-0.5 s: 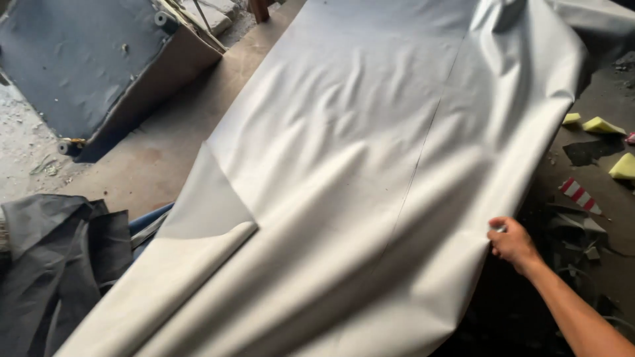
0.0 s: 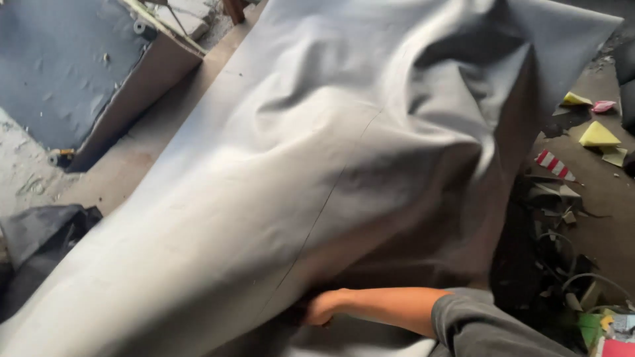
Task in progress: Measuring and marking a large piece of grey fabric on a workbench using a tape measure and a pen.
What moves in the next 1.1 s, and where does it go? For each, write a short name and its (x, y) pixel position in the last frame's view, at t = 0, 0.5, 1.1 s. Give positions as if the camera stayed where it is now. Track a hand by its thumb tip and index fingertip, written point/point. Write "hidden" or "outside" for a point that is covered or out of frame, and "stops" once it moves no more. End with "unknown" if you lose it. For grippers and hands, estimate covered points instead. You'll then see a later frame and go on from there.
large grey fabric sheet: (317, 169) (300, 193) (300, 193)
right hand: (307, 321)/(313, 320) (400, 264)/(381, 264) (349, 60)/(344, 52)

